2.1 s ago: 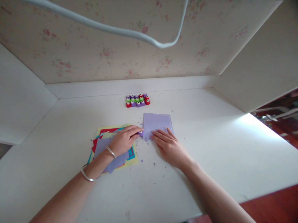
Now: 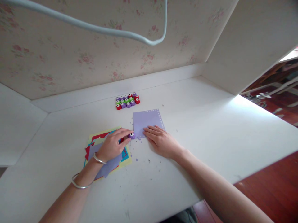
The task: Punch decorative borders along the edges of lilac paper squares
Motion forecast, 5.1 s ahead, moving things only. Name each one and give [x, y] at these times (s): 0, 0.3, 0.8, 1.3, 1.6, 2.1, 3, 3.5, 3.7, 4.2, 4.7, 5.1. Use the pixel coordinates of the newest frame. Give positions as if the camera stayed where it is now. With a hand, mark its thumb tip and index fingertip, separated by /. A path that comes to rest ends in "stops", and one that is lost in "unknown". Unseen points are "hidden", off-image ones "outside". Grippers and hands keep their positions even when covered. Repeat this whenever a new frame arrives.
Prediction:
purple craft punch: [132, 136] [132, 135] [134, 135] [134, 135] [135, 136] [135, 136] [135, 136] [123, 131] [122, 132] [122, 135] [132, 140] [145, 130]
left hand: [130, 138]/[134, 133] [130, 138]/[134, 134] [132, 139]/[136, 133] [133, 140]/[137, 134] [134, 140]/[138, 137] [135, 138]/[137, 137] [135, 138]/[137, 136] [124, 134]/[125, 127] [122, 135]/[122, 128] [122, 138]/[122, 132] [132, 143]/[132, 133] [136, 145]/[136, 134]
right hand: [149, 138]/[141, 133] [149, 138]/[141, 133] [149, 138]/[141, 133] [148, 138]/[141, 133] [148, 138]/[141, 133] [148, 137]/[141, 133] [147, 138]/[141, 133] [148, 138]/[140, 133] [148, 138]/[140, 134] [148, 138]/[141, 136] [138, 146]/[135, 134] [148, 134]/[146, 129]

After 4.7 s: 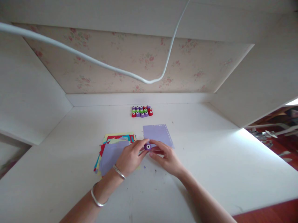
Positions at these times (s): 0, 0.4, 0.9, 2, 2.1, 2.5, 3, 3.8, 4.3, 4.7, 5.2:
purple craft punch: [147, 147] [159, 141] [188, 133] stops
red craft punch: [134, 115] [134, 115] [134, 115] [134, 115] [135, 115] [131, 115] [128, 115] [139, 134] [142, 145] stops
left hand: [146, 150]/[149, 140] [149, 152]/[151, 143] [135, 148]/[140, 146] [133, 117]/[136, 113] [133, 116]/[136, 115] [128, 116]/[133, 116] [128, 116]/[130, 115] [139, 134]/[140, 132] [142, 147]/[146, 143] stops
right hand: [152, 153]/[150, 142] [161, 145]/[159, 140] [187, 133]/[189, 131] [164, 143]/[161, 142] [164, 143]/[160, 142] [163, 143]/[160, 142] [164, 142]/[160, 141] [159, 147]/[156, 143] [153, 153]/[149, 147] stops

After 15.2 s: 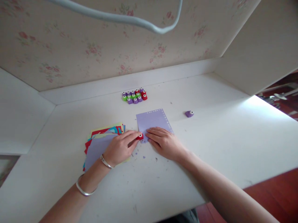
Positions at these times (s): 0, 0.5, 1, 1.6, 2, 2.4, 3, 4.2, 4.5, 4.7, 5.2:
red craft punch: [140, 137] [141, 136] [141, 134] [141, 130] [141, 131] [139, 131] [134, 132] [175, 130] [193, 123] [193, 123] [186, 116]
left hand: [138, 140]/[143, 135] [138, 139]/[141, 133] [138, 137]/[140, 131] [139, 133]/[138, 127] [140, 133]/[137, 127] [140, 133]/[137, 127] [135, 135]/[133, 128] [145, 151]/[149, 146] [145, 149]/[149, 148] stops
right hand: [150, 140]/[144, 135] [151, 139]/[145, 135] [150, 139]/[145, 134] [152, 135]/[146, 132] [154, 133]/[147, 129] [153, 134]/[148, 131] [162, 137]/[152, 134] [177, 132]/[175, 125] [194, 123]/[192, 117] [194, 122]/[193, 117] [185, 116]/[187, 114]

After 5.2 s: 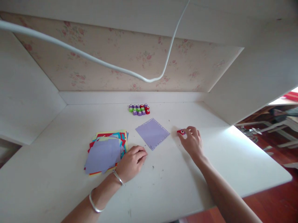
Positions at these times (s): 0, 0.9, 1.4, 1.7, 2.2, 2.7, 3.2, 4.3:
lilac paper square with punched edges: [152, 133] [155, 130] [154, 132] [152, 131] [146, 134] stops
left hand: [146, 155]/[149, 156] [145, 158]/[148, 159] [145, 158]/[149, 158] [143, 147]/[146, 148] [145, 146]/[145, 148] [144, 146]/[144, 148] [145, 147]/[144, 150] [145, 148]/[144, 151]
right hand: [180, 132]/[181, 131] [157, 141]/[157, 137] [155, 144]/[150, 140] [157, 143]/[152, 139] [153, 147]/[147, 144] stops

